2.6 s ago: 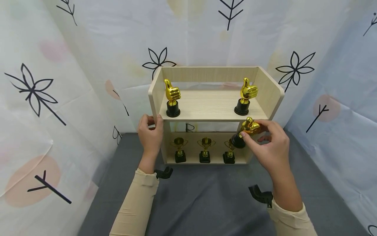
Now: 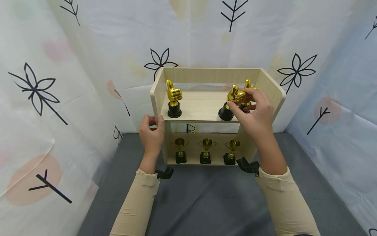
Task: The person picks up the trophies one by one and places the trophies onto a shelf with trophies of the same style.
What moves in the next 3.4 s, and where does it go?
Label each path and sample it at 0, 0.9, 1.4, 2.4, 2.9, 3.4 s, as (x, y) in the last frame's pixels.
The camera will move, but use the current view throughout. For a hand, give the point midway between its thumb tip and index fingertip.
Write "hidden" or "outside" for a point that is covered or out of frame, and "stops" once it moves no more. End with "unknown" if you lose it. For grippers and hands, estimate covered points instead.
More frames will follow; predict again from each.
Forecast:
gold thumbs-up trophy: (231, 104) (219, 101) (218, 99) (215, 102) stops
right hand: (235, 96) (220, 93) (219, 90) (213, 99) (215, 98) (217, 103)

